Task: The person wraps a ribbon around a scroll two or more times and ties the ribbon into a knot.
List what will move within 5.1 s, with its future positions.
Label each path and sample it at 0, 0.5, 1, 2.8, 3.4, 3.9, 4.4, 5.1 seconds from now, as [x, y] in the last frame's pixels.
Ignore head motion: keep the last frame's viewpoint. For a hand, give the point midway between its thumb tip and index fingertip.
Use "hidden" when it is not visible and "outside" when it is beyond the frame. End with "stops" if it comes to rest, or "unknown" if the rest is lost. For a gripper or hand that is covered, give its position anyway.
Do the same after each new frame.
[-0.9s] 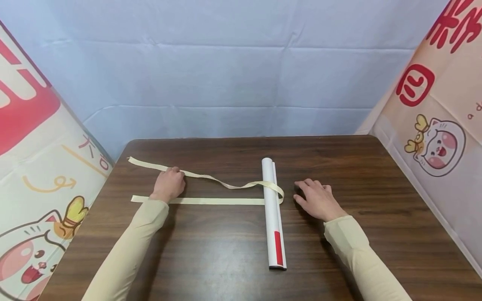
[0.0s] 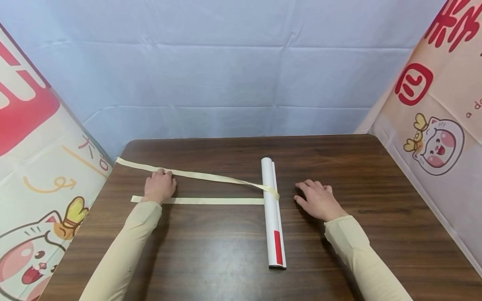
pale yellow ribbon: [245, 183] [244, 187] [252, 189] [249, 201] [249, 201] [250, 201] stops
left hand: [178, 177] [175, 177] [173, 176] [134, 202] [142, 187] [149, 161] [173, 155] [232, 160]

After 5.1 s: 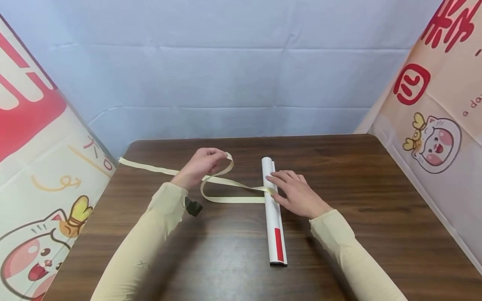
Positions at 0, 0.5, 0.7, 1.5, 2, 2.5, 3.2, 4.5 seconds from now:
pale yellow ribbon: [255, 200] [248, 200] [247, 199] [267, 190] stops
left hand: [233, 158] [251, 165] [254, 167] [218, 174] [224, 179] [220, 187] [207, 188] [144, 193]
right hand: [275, 186] [257, 184] [256, 184] [311, 150] [360, 143] [379, 144] [377, 149] [371, 176]

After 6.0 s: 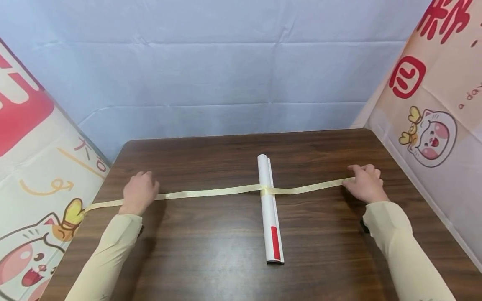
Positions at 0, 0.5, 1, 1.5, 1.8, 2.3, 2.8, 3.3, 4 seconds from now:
left hand: [159, 181] [223, 174] [261, 182] [268, 185] [268, 185] [271, 183] [272, 181] [273, 184] [272, 189]
right hand: [351, 174] [314, 180] [290, 195] [289, 193] [288, 190] [282, 184] [275, 186] stops

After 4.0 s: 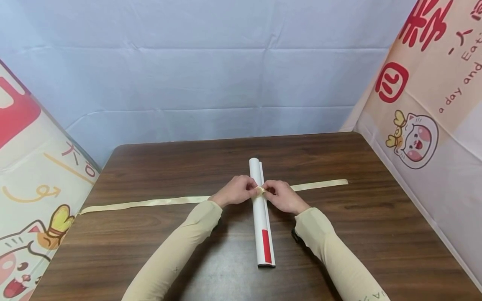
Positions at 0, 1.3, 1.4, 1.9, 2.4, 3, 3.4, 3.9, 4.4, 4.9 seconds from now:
left hand: [264, 192] [264, 193] [264, 193] [263, 193] [256, 193] [248, 194] [242, 194] [233, 193] [225, 193] [219, 194]
right hand: [267, 192] [268, 197] [269, 197] [273, 197] [279, 196] [283, 194] [299, 211] [319, 208] [328, 202] [333, 208]

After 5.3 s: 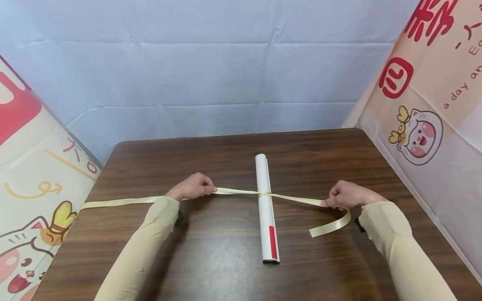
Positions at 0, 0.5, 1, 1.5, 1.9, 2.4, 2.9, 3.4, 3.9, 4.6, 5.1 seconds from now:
left hand: [219, 192] [218, 193] [217, 197] [225, 198] [238, 190] [245, 192] [241, 202] [248, 210] [263, 196] [267, 186] [268, 189]
right hand: [335, 206] [333, 203] [331, 194] [331, 186] [338, 176] [312, 184] [290, 194] [285, 198] [286, 202] [288, 200] [289, 195]

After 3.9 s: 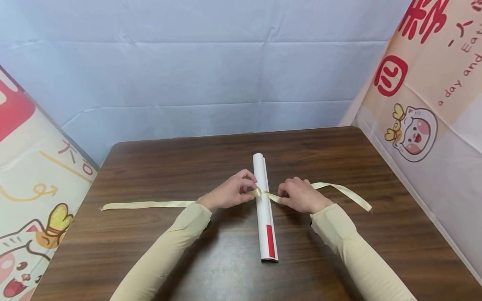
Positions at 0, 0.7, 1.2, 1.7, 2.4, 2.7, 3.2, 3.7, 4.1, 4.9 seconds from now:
left hand: [261, 196] [264, 185] [266, 188] [264, 188] [263, 188] [260, 187] [265, 183] [254, 188] [244, 188] [235, 206]
right hand: [284, 201] [286, 199] [287, 194] [277, 179] [262, 182] [262, 185] [264, 188] [264, 187] [266, 187] [269, 185]

